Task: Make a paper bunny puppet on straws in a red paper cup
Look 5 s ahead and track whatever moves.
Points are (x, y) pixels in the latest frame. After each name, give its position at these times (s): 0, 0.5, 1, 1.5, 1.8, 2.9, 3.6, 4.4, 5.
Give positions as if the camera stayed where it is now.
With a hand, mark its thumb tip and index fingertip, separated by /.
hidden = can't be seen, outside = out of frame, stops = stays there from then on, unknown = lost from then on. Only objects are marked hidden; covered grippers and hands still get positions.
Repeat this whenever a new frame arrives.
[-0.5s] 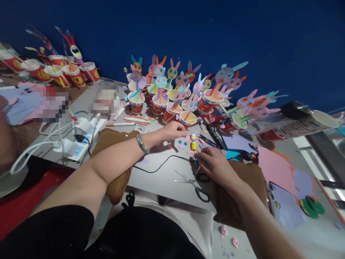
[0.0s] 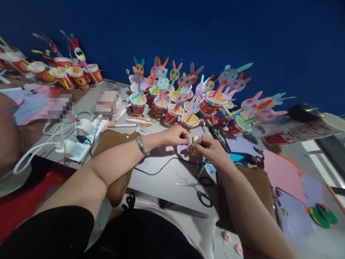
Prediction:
purple paper bunny head with green eyes: (183, 150) (183, 150) (183, 150) (187, 146) (188, 147) (197, 139) (201, 137) (201, 149) (199, 154)
pink paper bunny ear: (191, 142) (202, 138) (208, 138) (205, 138) (207, 138) (196, 148) (198, 144) (202, 141) (199, 144)
left hand: (188, 143)/(186, 145) (184, 143)/(185, 141) (185, 149)/(182, 142) (185, 148)/(184, 142) (184, 149)/(185, 144) (195, 145)/(194, 137) (196, 139)/(193, 136) (199, 146)/(194, 146) (197, 150)/(191, 150)
right hand: (189, 143)/(192, 148) (202, 136)/(204, 141) (208, 137)/(209, 142) (205, 138)/(207, 143) (208, 137)/(209, 142) (199, 145)/(199, 149) (201, 142)/(201, 146) (205, 138)/(205, 142) (201, 142)/(201, 145)

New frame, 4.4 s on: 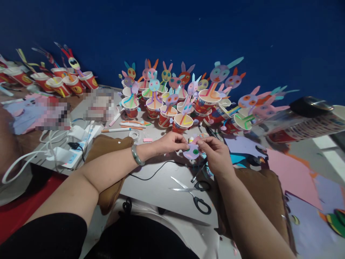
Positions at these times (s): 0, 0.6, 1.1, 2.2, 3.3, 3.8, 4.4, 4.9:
purple paper bunny head with green eyes: (192, 152) (188, 157) (187, 158) (186, 157) (185, 135) (186, 135) (187, 146) (187, 145)
pink paper bunny ear: (195, 142) (191, 146) (190, 147) (190, 146) (182, 121) (181, 121) (186, 133) (187, 133)
pink paper bunny ear: (166, 153) (166, 153) (166, 153) (166, 153) (166, 153) (178, 146) (197, 136) (195, 138)
left hand: (192, 148)/(187, 148) (190, 152)/(184, 152) (188, 152)/(184, 153) (192, 152)/(185, 150) (186, 128)/(177, 129) (189, 128)/(178, 129) (189, 140)/(182, 138) (188, 139)/(182, 138)
right hand: (197, 140)/(198, 143) (192, 144)/(194, 147) (191, 145)/(194, 149) (187, 149)/(194, 143) (170, 149)/(168, 149) (169, 150)/(168, 152) (199, 131)/(202, 136) (196, 134)/(201, 137)

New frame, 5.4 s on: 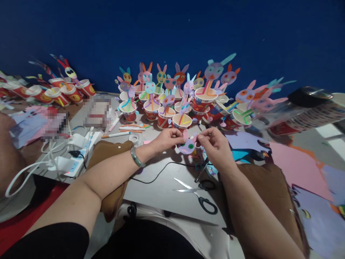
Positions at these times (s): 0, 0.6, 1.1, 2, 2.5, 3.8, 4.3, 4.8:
right hand: (194, 134)/(200, 137) (194, 133)/(199, 136) (192, 136)/(196, 136) (190, 139)/(196, 133) (189, 140)/(196, 133) (189, 137)/(194, 141) stops

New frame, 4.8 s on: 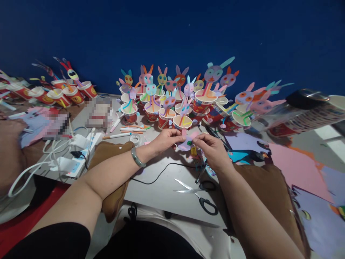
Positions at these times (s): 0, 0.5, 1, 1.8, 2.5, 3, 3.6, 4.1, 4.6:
purple paper bunny head with green eyes: (185, 144) (186, 143) (185, 145) (184, 144) (174, 154) (163, 160) (152, 163) stops
pink paper bunny ear: (184, 133) (186, 133) (183, 133) (180, 133) (170, 145) (159, 151) (149, 154) stops
pink paper bunny ear: (193, 135) (195, 135) (192, 135) (191, 137) (179, 146) (167, 152) (156, 157) (153, 154) (153, 154)
left hand: (189, 138)/(182, 140) (188, 132)/(184, 141) (187, 139)/(181, 140) (181, 126)/(179, 138) (145, 146)/(141, 150) (134, 162)/(137, 161) (128, 162)/(133, 155) (135, 172)/(134, 169) (134, 168)/(134, 169)
right hand: (191, 139)/(195, 143) (190, 139)/(197, 145) (189, 137)/(195, 146) (186, 142)/(191, 146) (176, 152)/(181, 156) (165, 159)/(171, 161) (157, 162)/(161, 166) (164, 160)/(163, 157) (198, 187)/(196, 183)

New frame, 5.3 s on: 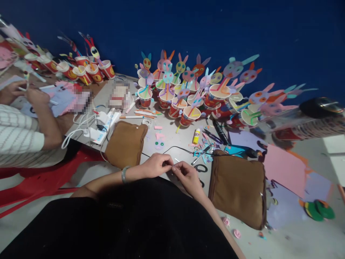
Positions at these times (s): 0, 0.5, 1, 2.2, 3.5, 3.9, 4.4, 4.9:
left hand: (172, 167)/(172, 167) (176, 171)/(177, 168) (172, 167)/(172, 168) (170, 177)/(170, 169) (169, 157)/(167, 160) (172, 157)/(173, 157) (172, 155)/(172, 153) (169, 160)/(167, 159)
right hand: (172, 166)/(174, 171) (174, 169)/(175, 174) (177, 169)/(178, 175) (180, 158)/(180, 163) (183, 170)/(183, 169) (194, 174)/(191, 173) (186, 170)/(186, 170) (178, 167)/(180, 160)

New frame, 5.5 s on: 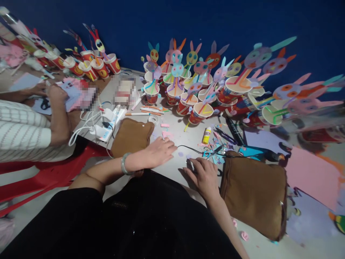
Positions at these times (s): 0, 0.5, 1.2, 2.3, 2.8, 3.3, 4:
white marker with blue end: (140, 114) (144, 114) (201, 176) (207, 191) (230, 177) (209, 172) (196, 167)
orange marker cap: (128, 114) (144, 131) (178, 171) (177, 181) hidden hidden hidden
left hand: (173, 156)/(174, 151) (136, 112)/(137, 114) (180, 174)/(175, 173) (175, 181)/(162, 184) (144, 118)/(141, 121) (172, 168)/(176, 157) (177, 175)/(182, 159)
right hand: (185, 167)/(188, 159) (190, 169)/(191, 164) (203, 173)/(199, 175) (219, 187)/(212, 187) (221, 169)/(218, 166) (201, 168)/(203, 164) (192, 165)/(189, 156)

